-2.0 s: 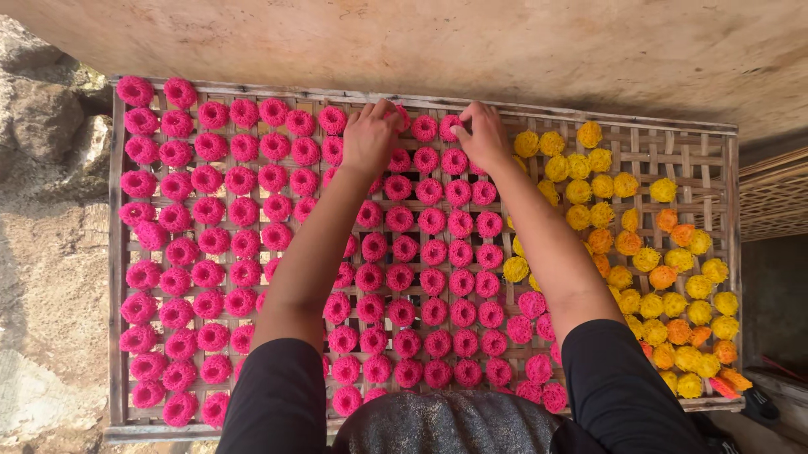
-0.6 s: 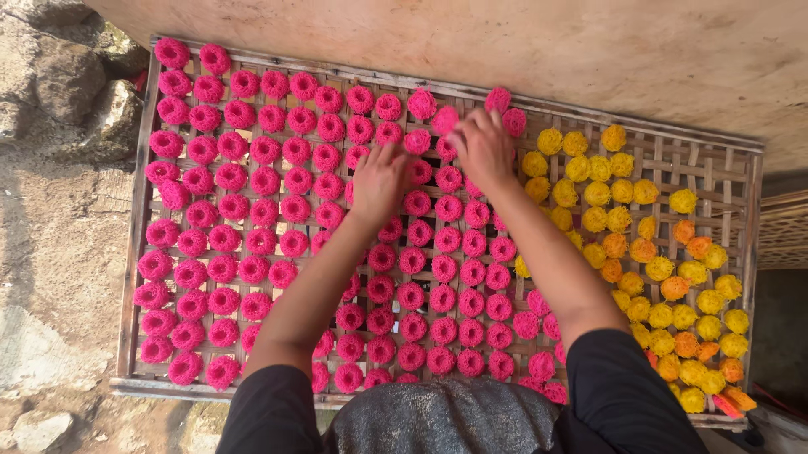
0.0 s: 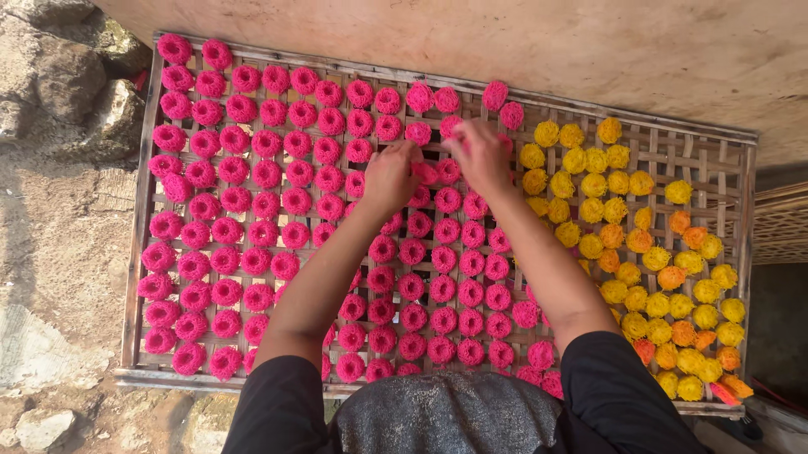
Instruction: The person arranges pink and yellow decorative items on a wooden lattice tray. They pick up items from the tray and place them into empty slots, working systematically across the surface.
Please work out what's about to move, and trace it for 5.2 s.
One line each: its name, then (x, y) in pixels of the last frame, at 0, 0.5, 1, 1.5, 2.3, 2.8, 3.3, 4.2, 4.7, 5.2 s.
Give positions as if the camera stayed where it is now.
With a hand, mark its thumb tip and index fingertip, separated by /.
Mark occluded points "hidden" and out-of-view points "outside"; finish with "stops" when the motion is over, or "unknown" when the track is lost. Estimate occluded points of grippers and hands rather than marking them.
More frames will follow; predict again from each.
pink round cracker: hidden (466, 142) (496, 137) stops
pink round cracker: hidden hidden (491, 150) (530, 142) stops
pink round cracker: hidden hidden (472, 174) (476, 173) (509, 161) stops
pink round cracker: hidden (444, 169) (444, 169) (449, 169) (463, 167) (472, 161) (483, 159) stops
pink round cracker: hidden hidden hidden (478, 201) (478, 201) (493, 204) (520, 214) stops
left hand: (416, 174)/(416, 157) (412, 182)/(413, 171) (418, 210)/(414, 185) (438, 188)/(443, 178) (456, 183)/(449, 155) (453, 176)/(456, 168) (459, 204)/(458, 176) (438, 230)/(432, 201) (460, 228)/(459, 204) (462, 227)/(457, 210)
right hand: (444, 141)/(458, 133) (455, 154)/(468, 143) (487, 150)/(502, 138) (478, 180)/(490, 168) (494, 195)/(499, 188) (479, 219)/(491, 201) (511, 203)/(523, 186) (499, 233)/(501, 220) (510, 236)/(516, 217) (507, 234)/(517, 227)

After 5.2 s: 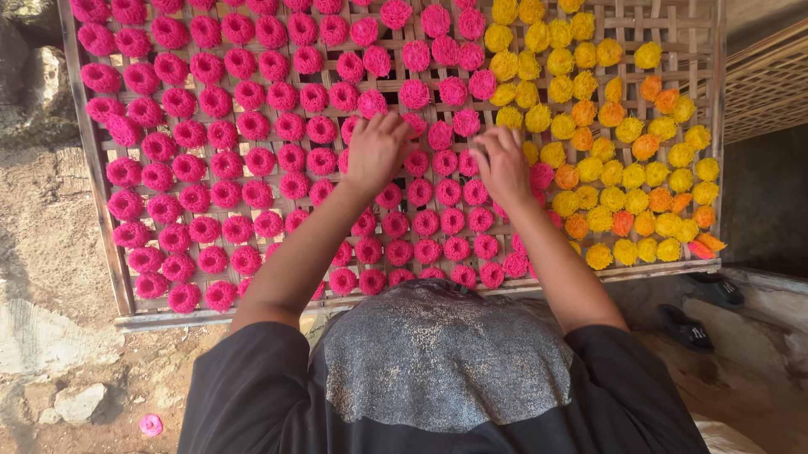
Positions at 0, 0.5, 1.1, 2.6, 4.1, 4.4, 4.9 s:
left hand: (416, 147)/(406, 129) (401, 158)/(409, 136) (396, 187)/(387, 165) (403, 186)/(393, 148) (392, 240)/(389, 217) (388, 221)/(389, 203) (392, 212)/(394, 190)
right hand: (466, 147)/(474, 136) (470, 170)/(470, 158) (454, 177)/(457, 172) (443, 199)/(448, 182) (421, 225)/(411, 209) (423, 216)/(416, 206) (425, 257)/(422, 229)

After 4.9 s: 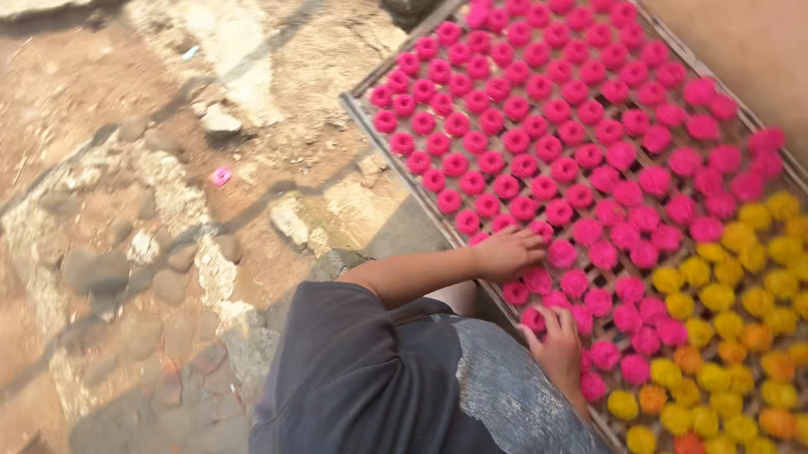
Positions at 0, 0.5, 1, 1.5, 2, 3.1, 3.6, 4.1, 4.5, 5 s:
pink round cracker: hidden hidden hidden hidden hidden (524, 306) (531, 318) (509, 313) hidden hidden
pink round cracker: hidden hidden hidden hidden hidden (509, 285) (514, 290) (509, 284) (492, 280) hidden
left hand: (522, 270)/(540, 258) (528, 263)/(534, 246) (529, 255)/(534, 242) (519, 265)/(521, 257) (472, 264)/(463, 222) (500, 294)/(517, 276) (493, 302)/(514, 280) (507, 286)/(513, 272) (499, 266)/(514, 251) (495, 265)/(530, 261)
right hand: (518, 324)/(537, 304) (548, 327)/(546, 305) (542, 336)/(562, 320) (548, 340)/(564, 320) (508, 327)/(518, 309) (525, 326)/(535, 304) (537, 320)/(541, 311) (516, 311)/(516, 307) (526, 282)/(534, 275) (527, 266)/(544, 262)

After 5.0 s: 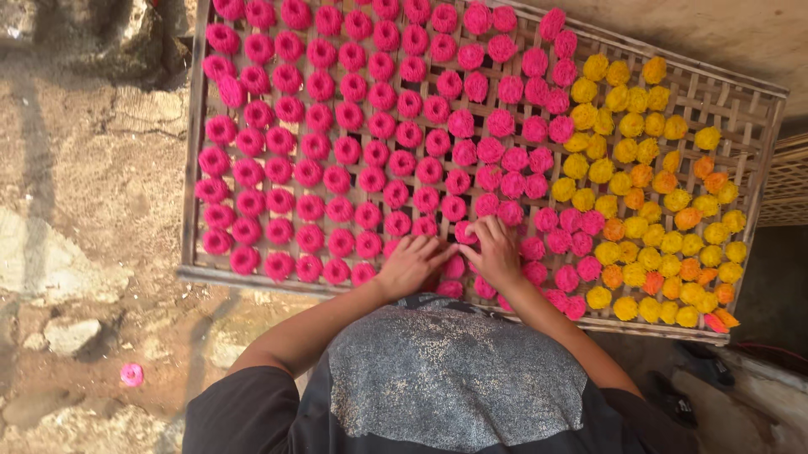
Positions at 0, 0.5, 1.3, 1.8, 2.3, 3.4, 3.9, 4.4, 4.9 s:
pink round cracker: hidden outside (476, 17) (486, 3) stops
pink round cracker: hidden hidden hidden hidden hidden (462, 109) (469, 115) (479, 106) hidden
left hand: (433, 264)/(460, 241) outside (379, 6)/outside (388, 36)/outside (387, 9)/outside (411, 36)/(410, 24) (429, 64)/(434, 41) (422, 46)/(435, 26) (418, 101)/(415, 84)
right hand: (461, 245)/(472, 230) (452, 14)/outside (476, 24)/outside (459, 51)/(466, 34) (456, 54)/(457, 37) (464, 82)/(471, 77) (469, 120)/(481, 99) (487, 79)/(503, 58) (445, 118)/(446, 109)

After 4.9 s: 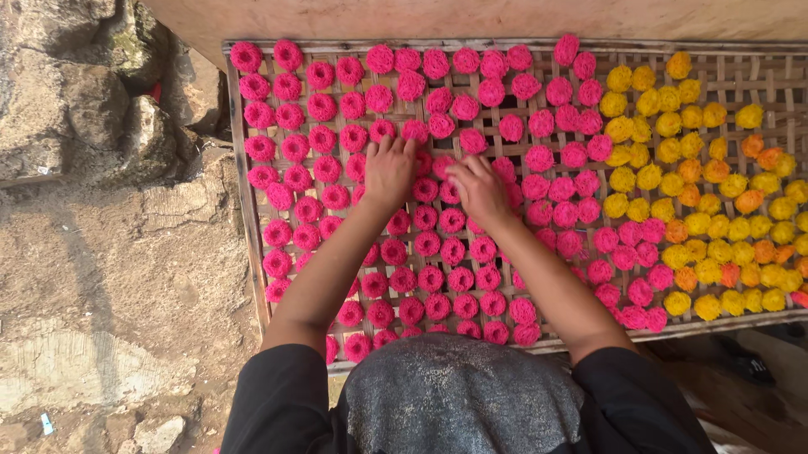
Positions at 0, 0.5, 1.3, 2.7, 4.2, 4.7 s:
pink round cracker: hidden (448, 194) (466, 194) (454, 184) hidden hidden
left hand: (417, 163)/(411, 148) (402, 147)/(403, 138) (432, 192)/(423, 175) (423, 240)/(422, 212) (473, 266)/(483, 257) (482, 254)/(487, 241)
right hand: (448, 178)/(447, 170) (479, 195)/(488, 186) (455, 201)/(471, 182) (480, 243)/(484, 222) (522, 208)/(539, 192) (537, 226)/(546, 213)

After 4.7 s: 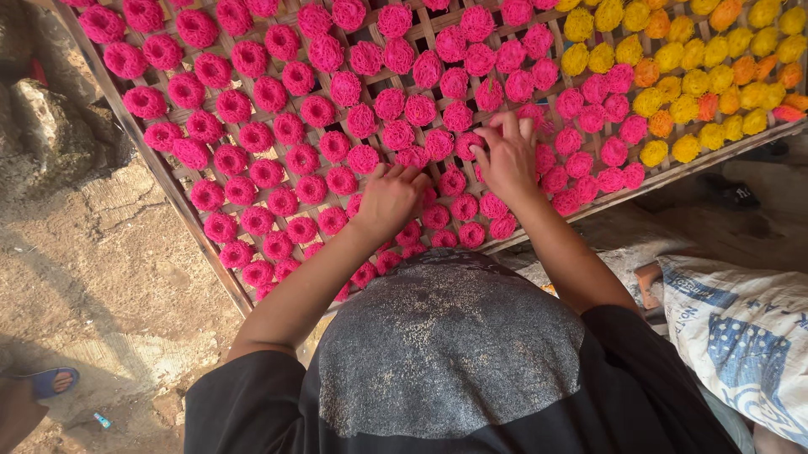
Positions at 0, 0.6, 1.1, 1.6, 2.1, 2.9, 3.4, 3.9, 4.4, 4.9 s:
pink round cracker: (470, 146) (486, 140) (479, 152) (479, 152) (479, 152) hidden hidden hidden hidden hidden
pink round cracker: hidden hidden (483, 209) (472, 180) (472, 180) (472, 180) hidden hidden hidden hidden
left hand: (421, 194)/(423, 179) (460, 198)/(457, 174) (447, 220)/(460, 199) (454, 232)/(454, 208) (426, 251)/(439, 237) (390, 261)/(406, 241) (236, 104)/(220, 78) (35, 2)/outside (43, 0)/outside outside
right hand: (475, 148)/(481, 130) (482, 149)/(490, 131) (475, 216)/(485, 197) (457, 246)/(461, 216) (460, 243)/(462, 221) (482, 238)/(464, 214) (270, 43)/(251, 42) outside outside outside

